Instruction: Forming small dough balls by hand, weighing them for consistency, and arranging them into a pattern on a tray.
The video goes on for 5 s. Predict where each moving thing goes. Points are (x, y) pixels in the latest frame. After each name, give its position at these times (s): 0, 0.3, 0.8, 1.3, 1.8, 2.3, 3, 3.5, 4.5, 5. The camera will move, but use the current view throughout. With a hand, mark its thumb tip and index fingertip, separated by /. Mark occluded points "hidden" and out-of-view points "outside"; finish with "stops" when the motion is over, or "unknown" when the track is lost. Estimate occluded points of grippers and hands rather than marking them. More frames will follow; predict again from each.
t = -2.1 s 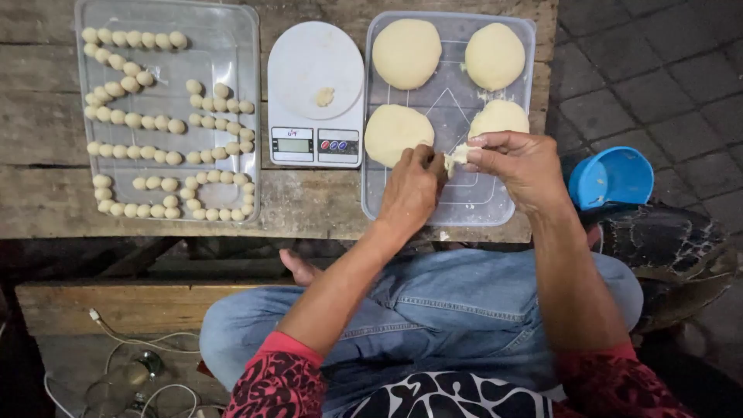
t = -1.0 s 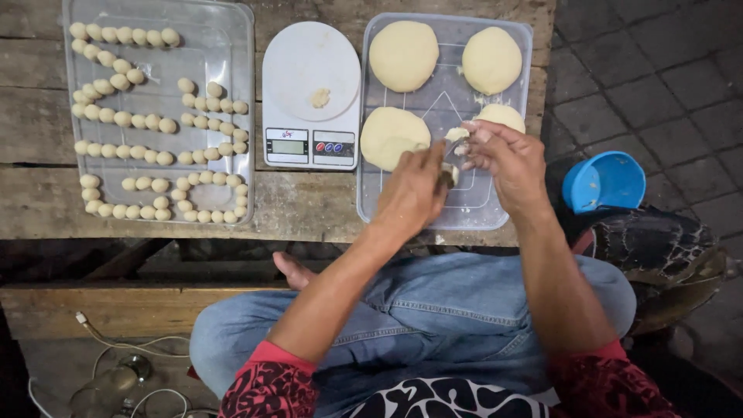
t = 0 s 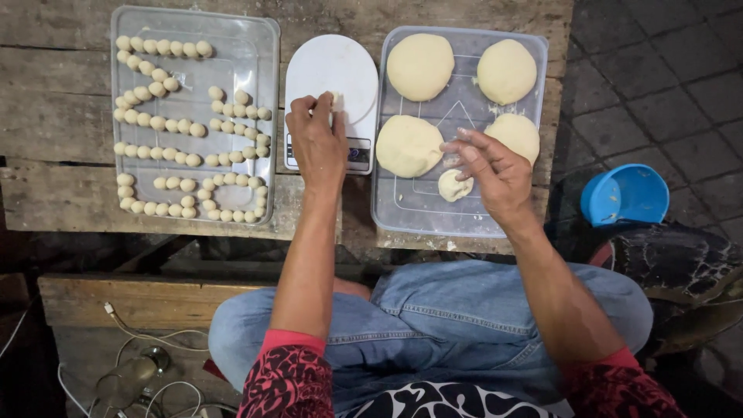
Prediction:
small dough ball: (337, 102) (395, 110) (451, 151) (454, 147) (453, 148) hidden hidden hidden hidden hidden
left hand: (337, 114)/(330, 96) (388, 122)/(389, 113) (444, 148)/(441, 144) (446, 152)/(448, 153) (453, 153)/(450, 140) (459, 137)/(476, 131) (475, 170)/(486, 167) (440, 203)/(456, 191) (444, 175)/(466, 165) (425, 208)/(475, 165)
right hand: (468, 151)/(462, 131) (449, 160)/(454, 138) (459, 158)/(457, 152) (455, 155)/(460, 147) (458, 153)/(465, 136) (454, 159)/(457, 151) (458, 194)/(483, 138) outside (422, 178)/(437, 63) (384, 214)/(379, 129)

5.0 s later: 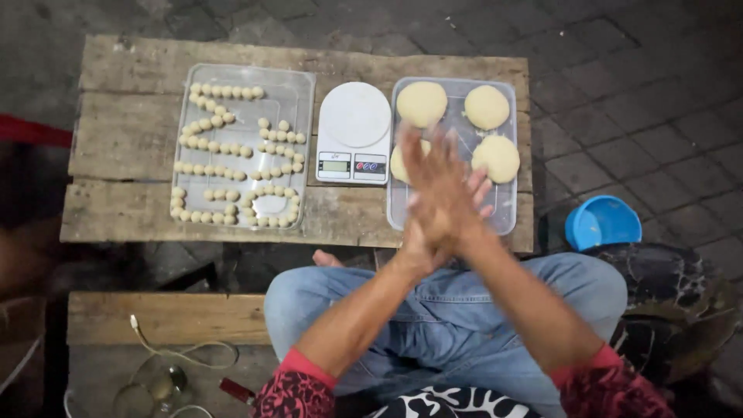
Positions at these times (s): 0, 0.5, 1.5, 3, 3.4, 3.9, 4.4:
left hand: (435, 197)/(465, 168) (383, 162)/(434, 131) (411, 238)/(397, 151) (299, 139)/(299, 129) (300, 143)/(303, 133) (294, 147)/(300, 125) (376, 161)/(384, 126)
right hand: (406, 201)/(401, 140) (385, 247)/(372, 186) (402, 220)/(392, 161) (420, 286)/(423, 265) (419, 283)/(421, 268) (420, 284)/(422, 271) (463, 233)/(465, 220)

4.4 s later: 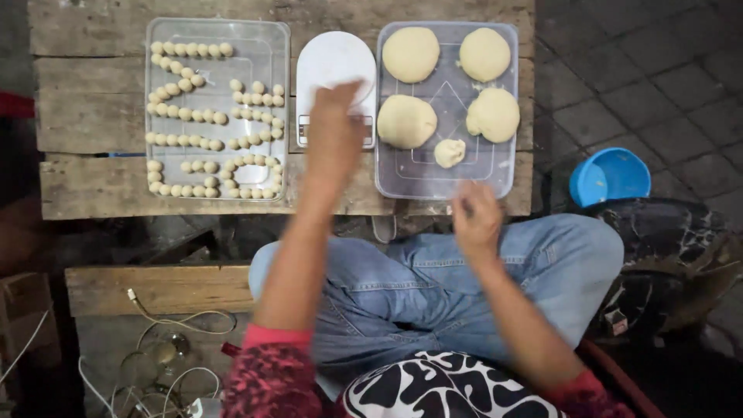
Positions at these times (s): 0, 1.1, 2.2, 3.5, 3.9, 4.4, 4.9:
small dough ball: hidden hidden (456, 147) (324, 87) (314, 60) stops
torn lump of dough: (449, 153) (447, 150) (434, 151) (434, 157) (433, 150) (432, 142) (430, 133)
left hand: (354, 125)/(361, 82) (438, 159)/(440, 149) (430, 157)/(433, 141) (328, 99)/(313, 74) (426, 160)/(438, 138) (421, 153)/(441, 143) (426, 156)/(427, 114)
right hand: (455, 201)/(458, 188) (441, 162)/(452, 151) (467, 146)/(472, 135) (441, 162)/(444, 152) (433, 149)/(433, 138) (427, 147)/(430, 141) (450, 141)/(451, 130)

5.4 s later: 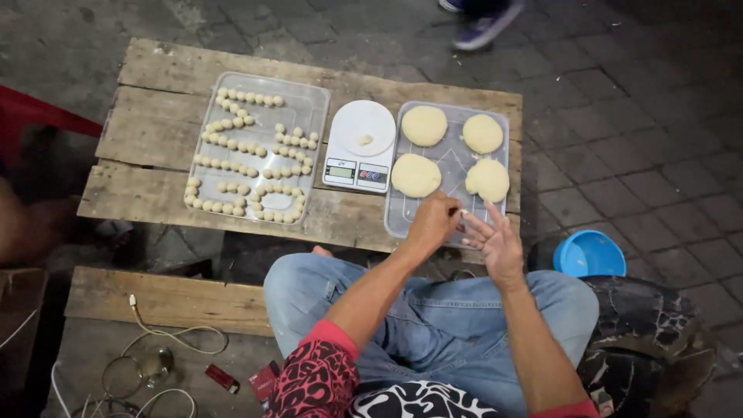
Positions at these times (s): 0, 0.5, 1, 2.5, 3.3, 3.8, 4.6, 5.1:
small dough ball: (365, 140) hidden hidden (473, 210) hidden hidden hidden hidden
left hand: (461, 216)/(461, 210) (357, 143)/(352, 132) (357, 147)/(357, 145) (470, 214)/(467, 207) (472, 215)/(484, 217) (420, 171)/(462, 158) (446, 202)/(464, 197) (464, 221)/(472, 212)
right hand: (511, 220)/(487, 203) (500, 220)/(483, 209) (486, 221)/(481, 212) (479, 216)/(486, 207) (458, 193)/(465, 159) (406, 235)/(417, 183) (427, 227)/(428, 179) (457, 215)/(471, 171)

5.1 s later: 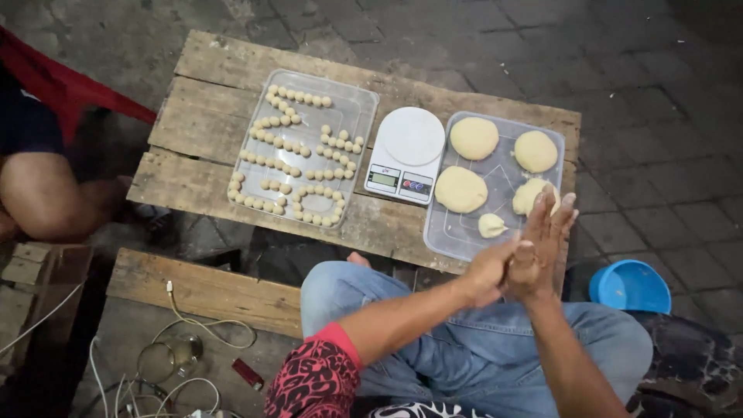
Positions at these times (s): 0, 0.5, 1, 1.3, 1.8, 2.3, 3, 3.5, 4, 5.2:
small dough ball: hidden hidden hidden hidden hidden hidden (352, 118) (348, 137) hidden (343, 144)
left hand: (514, 247)/(521, 238) (482, 194)/(512, 187) (487, 211)/(500, 212) (480, 227)/(487, 229) (463, 212)/(496, 184) (491, 231)/(495, 231) (360, 125)/(358, 111) (357, 144)/(356, 135) (352, 144)/(361, 139) (476, 249)/(489, 228)
right hand: (512, 242)/(531, 197) (464, 263)/(481, 212) (485, 222)/(504, 177) (479, 220)/(496, 169) (462, 250)/(473, 196) (484, 224)/(506, 175) (437, 316)/(443, 289) (435, 313)/(436, 292) (437, 313)/(437, 296) (492, 245)/(505, 230)

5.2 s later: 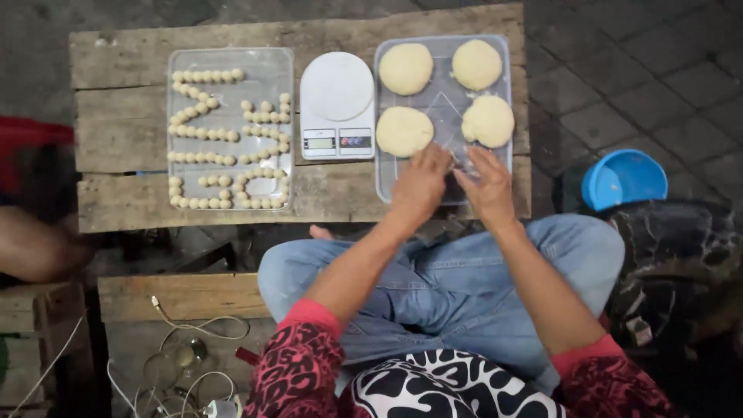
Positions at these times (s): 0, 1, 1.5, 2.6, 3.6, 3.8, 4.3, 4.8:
small dough piece: hidden (456, 180) (458, 154) (318, 100) (327, 109) stops
torn lump of dough: (454, 165) hidden hidden (423, 172) stops
left hand: (441, 181)/(448, 156) (439, 174)/(445, 157) (455, 177)/(448, 144) (317, 107)/(314, 102) (431, 174)/(434, 172) (429, 177)/(434, 164) (402, 134)/(402, 130) (327, 116)/(320, 103)
right hand: (454, 174)/(465, 153) (454, 179)/(463, 172) (493, 161)/(480, 147) (464, 171)/(452, 162) (448, 182)/(452, 177) (465, 171)/(466, 165) (485, 161)/(471, 143) (461, 169)/(452, 158)

